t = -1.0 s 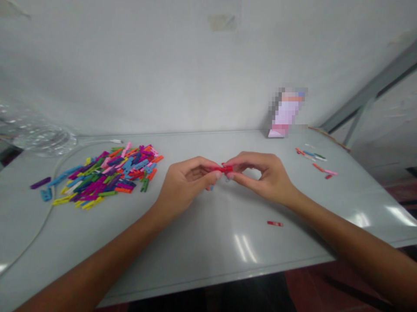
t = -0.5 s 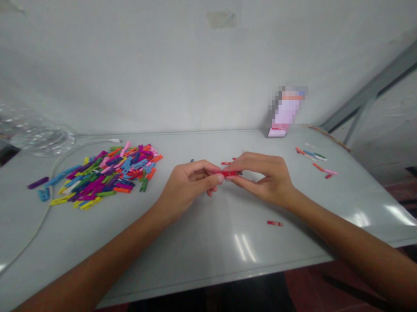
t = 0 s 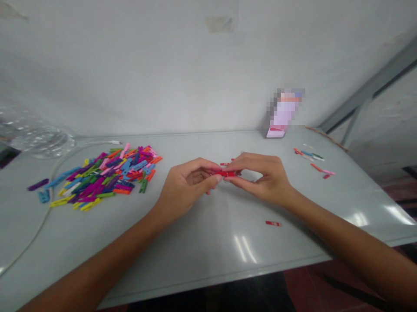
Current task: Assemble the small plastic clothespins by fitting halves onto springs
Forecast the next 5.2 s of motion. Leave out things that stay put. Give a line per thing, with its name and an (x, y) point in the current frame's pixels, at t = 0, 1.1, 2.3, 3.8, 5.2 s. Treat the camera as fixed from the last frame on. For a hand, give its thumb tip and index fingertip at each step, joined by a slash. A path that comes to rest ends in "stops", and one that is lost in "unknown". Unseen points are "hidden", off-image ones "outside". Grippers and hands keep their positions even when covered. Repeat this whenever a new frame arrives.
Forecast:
red clothespin: (225, 173) (227, 176) (211, 188) (219, 192) hidden
left hand: (224, 179)/(222, 173) (224, 181)/(225, 176) (209, 190)/(214, 189) (219, 194)/(217, 193) (161, 159)/(161, 152)
right hand: (225, 180)/(223, 175) (228, 183)/(223, 177) (224, 205)/(217, 182) (223, 198)/(222, 193) (244, 152)/(241, 151)

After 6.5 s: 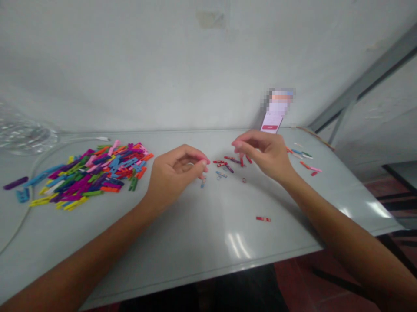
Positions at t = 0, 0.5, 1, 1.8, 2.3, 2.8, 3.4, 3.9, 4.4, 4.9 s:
pinkish-red clothespin half: (204, 162) (202, 158) (206, 161) (204, 160) (207, 163) (209, 162) (209, 166) stops
red clothespin half: (249, 159) (248, 161) (222, 164) (216, 160) (219, 162) (220, 161) (219, 164) (218, 167) (218, 165) (221, 168)
left hand: (209, 163)/(205, 162) (206, 161)/(204, 157) (212, 167)/(211, 162) (211, 165)/(208, 163) (212, 167)/(209, 166) (212, 167)/(212, 164) (216, 172)/(214, 170) (213, 172)/(212, 171) (215, 170)/(212, 167) (218, 172)/(216, 170)
right hand: (232, 145)/(233, 149) (249, 161)/(250, 159) (222, 171)/(215, 156) (219, 161)/(218, 159) (218, 167)/(219, 164) (217, 166)/(219, 164) (215, 172)/(216, 169) (215, 171)/(214, 168) (218, 172)/(216, 169) (221, 174)/(218, 172)

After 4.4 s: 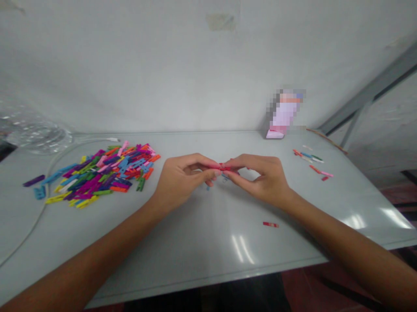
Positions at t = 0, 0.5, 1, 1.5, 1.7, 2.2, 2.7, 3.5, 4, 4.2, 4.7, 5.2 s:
pinkish-red clothespin half: (216, 166) (218, 168) (218, 167) (218, 169) (218, 170) (214, 161) (212, 156) (212, 160) (212, 159) (213, 159) (216, 164) (217, 168)
red clothespin half: hidden hidden hidden hidden hidden (248, 164) (243, 153) (224, 163) (224, 164) (224, 164) (229, 165) (230, 170)
left hand: (221, 173)/(219, 169) (225, 174)/(223, 173) (221, 174)/(221, 170) (226, 176)/(225, 168) (224, 177)/(224, 170) (218, 164)/(216, 161) (216, 159)/(213, 154) (218, 163)/(217, 161) (218, 162)/(217, 159) (219, 162)/(217, 160) (223, 169)/(221, 163) (224, 173)/(223, 166)
right hand: (225, 175)/(222, 171) (227, 176)/(225, 175) (224, 174)/(224, 171) (228, 176)/(225, 174) (226, 178)/(223, 174) (254, 163)/(248, 165) (245, 157)/(241, 157) (225, 168)/(224, 165) (226, 167)/(224, 165) (226, 169)/(224, 165) (226, 170)/(226, 167) (227, 174)/(228, 172)

